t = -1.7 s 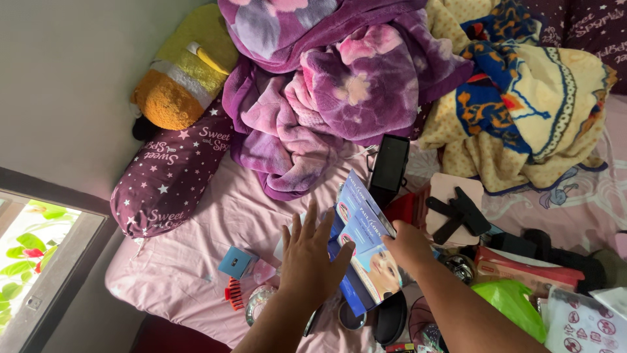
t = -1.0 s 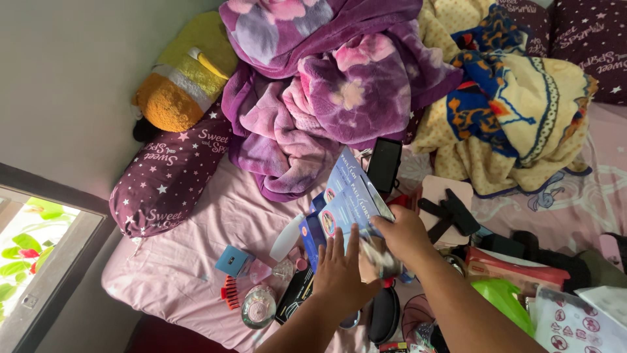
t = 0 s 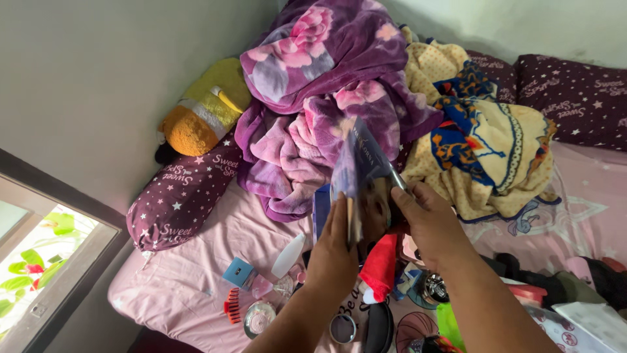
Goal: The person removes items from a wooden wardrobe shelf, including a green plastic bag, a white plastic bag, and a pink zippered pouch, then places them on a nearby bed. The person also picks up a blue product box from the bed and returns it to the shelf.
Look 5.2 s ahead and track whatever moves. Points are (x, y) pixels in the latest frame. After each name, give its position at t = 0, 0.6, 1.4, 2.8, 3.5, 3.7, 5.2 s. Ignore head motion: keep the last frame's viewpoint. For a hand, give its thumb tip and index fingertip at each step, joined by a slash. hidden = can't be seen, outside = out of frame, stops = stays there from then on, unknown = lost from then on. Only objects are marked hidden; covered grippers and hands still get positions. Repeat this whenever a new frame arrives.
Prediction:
blue face shield box: (340, 191) (317, 168) (327, 161) outside hidden hidden hidden
blue face shield box: (375, 191) (348, 160) (342, 153) (206, 297) outside outside hidden
left hand: (351, 241)/(340, 194) (340, 236)/(321, 165) (366, 237)/(331, 164) outside unknown
right hand: (398, 190)/(387, 192) (353, 185)/(340, 179) (344, 246)/(334, 189) (271, 324)/(275, 291) outside outside unknown

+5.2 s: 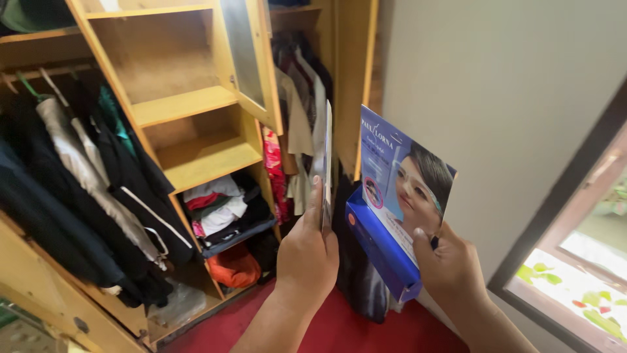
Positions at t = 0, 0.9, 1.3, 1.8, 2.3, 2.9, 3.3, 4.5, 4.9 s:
blue face shield box: (326, 172) (176, 127) (161, 113) (167, 87) (154, 67) (149, 57) (157, 57) (152, 70) (155, 71)
blue face shield box: (400, 201) (231, 147) (222, 126) (220, 98) (202, 80) (181, 67) (182, 67) (178, 69) (174, 68)
left hand: (327, 227)/(313, 177) (188, 173)/(165, 136) (172, 151)/(154, 121) (177, 121)/(161, 93) (164, 98)/(150, 76) (157, 80)/(147, 66) (165, 75)/(157, 67) (174, 99)/(168, 107) (176, 107)/(165, 95)
right hand: (420, 231)/(419, 216) (246, 165)/(242, 147) (236, 142)/(234, 133) (234, 113)/(231, 104) (213, 92)/(211, 83) (190, 79)/(187, 67) (188, 75)/(186, 68) (184, 100)/(190, 91) (181, 105)/(189, 85)

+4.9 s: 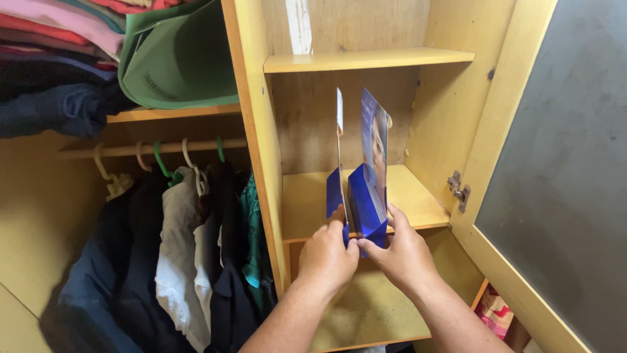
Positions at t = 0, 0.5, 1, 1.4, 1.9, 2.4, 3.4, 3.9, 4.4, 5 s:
blue face shield box: (339, 169) (338, 163) (341, 162) (340, 179) (335, 179) (354, 198) (363, 46) outside outside outside
blue face shield box: (372, 169) (372, 163) (392, 161) (379, 176) (395, 183) (447, 200) (586, 49) outside outside outside
left hand: (354, 242)/(340, 211) (355, 236)/(344, 223) (357, 238)/(344, 226) (353, 243)/(343, 225) (350, 250)/(341, 236) (370, 273)/(353, 265) (381, 228)/(356, 148) (380, 133)/(358, 59) (374, 67)/outside (375, 14)/outside
right hand: (363, 243)/(385, 202) (375, 230)/(395, 205) (398, 234)/(420, 216) (383, 244)/(409, 231) (395, 254)/(425, 239) (440, 279)/(473, 253) (490, 224)/(526, 183) (490, 129)/(544, 90) (472, 88)/(524, 54) (427, 29)/(469, 7)

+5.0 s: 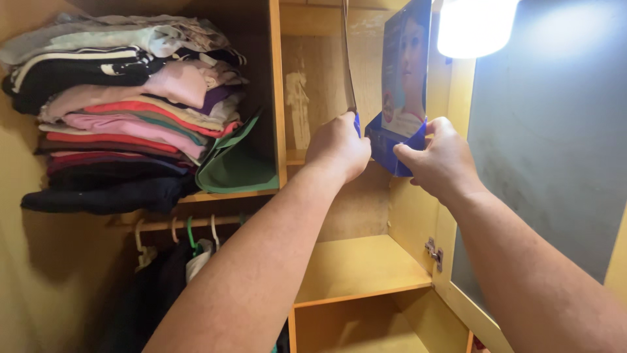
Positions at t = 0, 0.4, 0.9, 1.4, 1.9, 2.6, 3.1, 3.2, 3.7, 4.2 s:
blue face shield box: (350, 78) (366, 79) (379, 81) (384, 87) (394, 90) (400, 91) (396, 100) stops
blue face shield box: (403, 88) (399, 83) (400, 85) (408, 89) (416, 91) (424, 92) (421, 98) stops
left hand: (365, 138)/(358, 126) (370, 131)/(365, 120) (388, 134)/(381, 125) (396, 134)/(391, 126) (402, 136)/(398, 118) (407, 139)/(413, 125) (396, 143)/(381, 113) (392, 154)/(375, 118) (370, 220)/(352, 169) (369, 258)/(347, 204)
right hand: (396, 147)/(419, 135) (393, 134)/(409, 122) (400, 135)/(409, 126) (406, 134)/(416, 129) (410, 133)/(421, 130) (409, 146)/(420, 136) (399, 135)/(409, 119) (394, 137)/(405, 118) (393, 181)/(404, 150) (403, 228)/(416, 195)

